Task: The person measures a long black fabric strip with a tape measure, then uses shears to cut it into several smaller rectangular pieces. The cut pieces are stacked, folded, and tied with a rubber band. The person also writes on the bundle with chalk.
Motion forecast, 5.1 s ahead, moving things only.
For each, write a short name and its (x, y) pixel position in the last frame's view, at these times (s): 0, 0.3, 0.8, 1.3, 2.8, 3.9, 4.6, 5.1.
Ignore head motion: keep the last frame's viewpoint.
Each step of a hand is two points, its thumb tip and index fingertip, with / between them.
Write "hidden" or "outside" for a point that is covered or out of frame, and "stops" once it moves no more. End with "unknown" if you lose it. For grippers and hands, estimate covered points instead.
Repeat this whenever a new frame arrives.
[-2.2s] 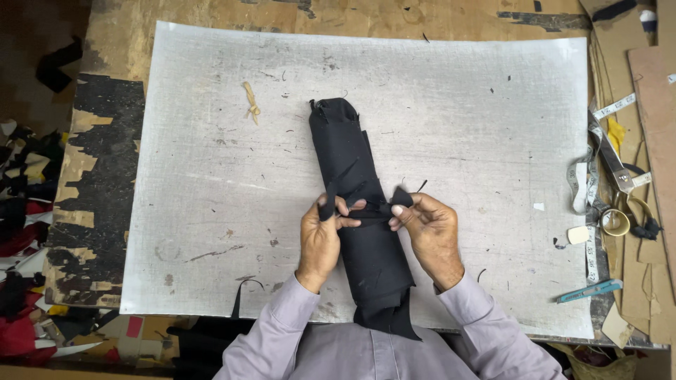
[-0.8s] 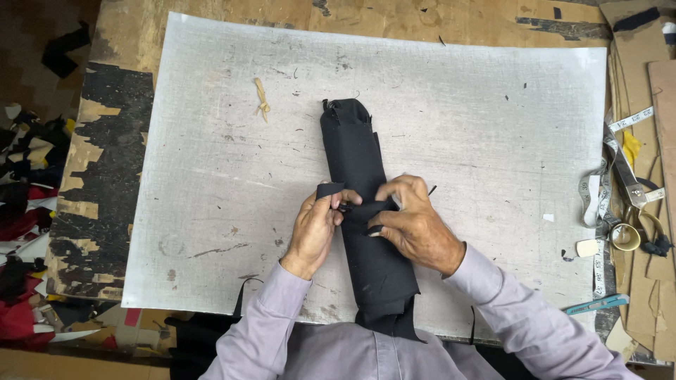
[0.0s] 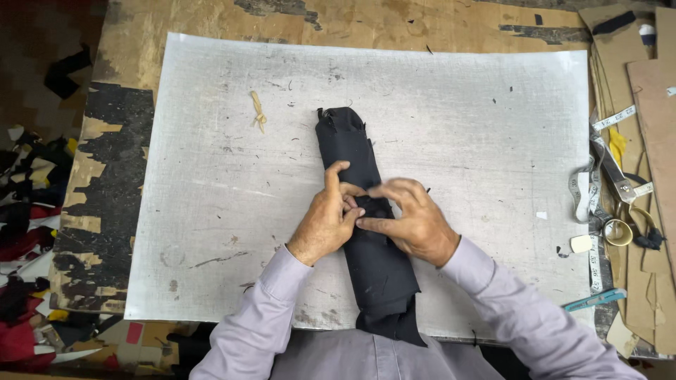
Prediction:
black fabric tie strip: (370, 207) (367, 209) (367, 211) (372, 207) (367, 213) (372, 212) (376, 214) (387, 213)
white tailor's chalk: (581, 244) (581, 244) (581, 244) (581, 244) (581, 244) (581, 244) (581, 244) (565, 235)
left hand: (359, 208)/(344, 163) (357, 210)/(337, 152) (363, 210)/(344, 162) (368, 210)/(348, 171) (365, 217)/(345, 190) (344, 233)/(334, 238) (346, 214)/(338, 229) (393, 254)/(391, 217)
right hand: (376, 222)/(364, 219) (368, 202)/(356, 194) (367, 211)/(357, 201) (375, 196)/(382, 192) (372, 227)/(370, 210) (413, 192)/(417, 207) (425, 157)/(432, 190) (540, 215)/(542, 208)

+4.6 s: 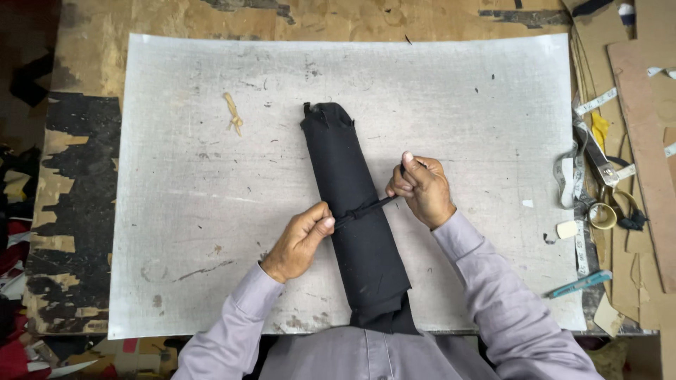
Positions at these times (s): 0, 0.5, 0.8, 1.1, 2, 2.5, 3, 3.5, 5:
rolled black fabric bundle: (356, 213) (354, 220) (361, 222) (352, 223) (344, 222) (350, 222) (353, 223) (354, 223) (362, 243)
black fabric tie strip: (362, 211) (374, 210) (374, 210) (374, 210) (374, 210) (374, 210) (374, 210) (374, 210) (359, 233)
white tailor's chalk: (567, 229) (550, 223) (542, 220) (532, 216) (357, 180) (384, 236) (378, 245) (383, 229) (427, 216)
left hand: (330, 217)/(322, 232) (381, 254)/(376, 217) (382, 244)/(382, 219) (357, 232)/(314, 166) (355, 252)/(315, 155) (355, 243)/(316, 158) (356, 236)/(316, 158) (355, 233)/(315, 157) (340, 228)/(335, 198)
right hand: (408, 153)/(416, 186) (525, 204)/(527, 198) (564, 243)/(567, 223) (521, 221)/(530, 210) (352, 182)/(358, 172) (379, 239)/(381, 224) (370, 244)/(372, 230) (380, 238)/(381, 225) (361, 316)/(394, 239)

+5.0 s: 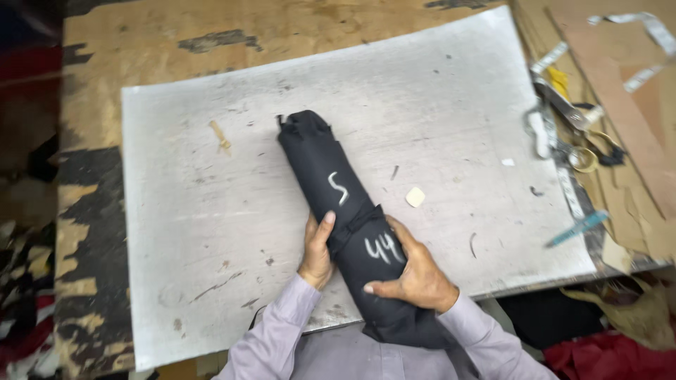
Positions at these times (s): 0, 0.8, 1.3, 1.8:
rolled black fabric bundle: (355, 226) outside outside outside
black fabric tie strip: (357, 225) outside hidden hidden
left hand: (330, 213)/(325, 192) (391, 286)/(403, 249) (403, 301)/(420, 267) (415, 307)/(422, 273)
right hand: (365, 291)/(383, 215) outside outside outside

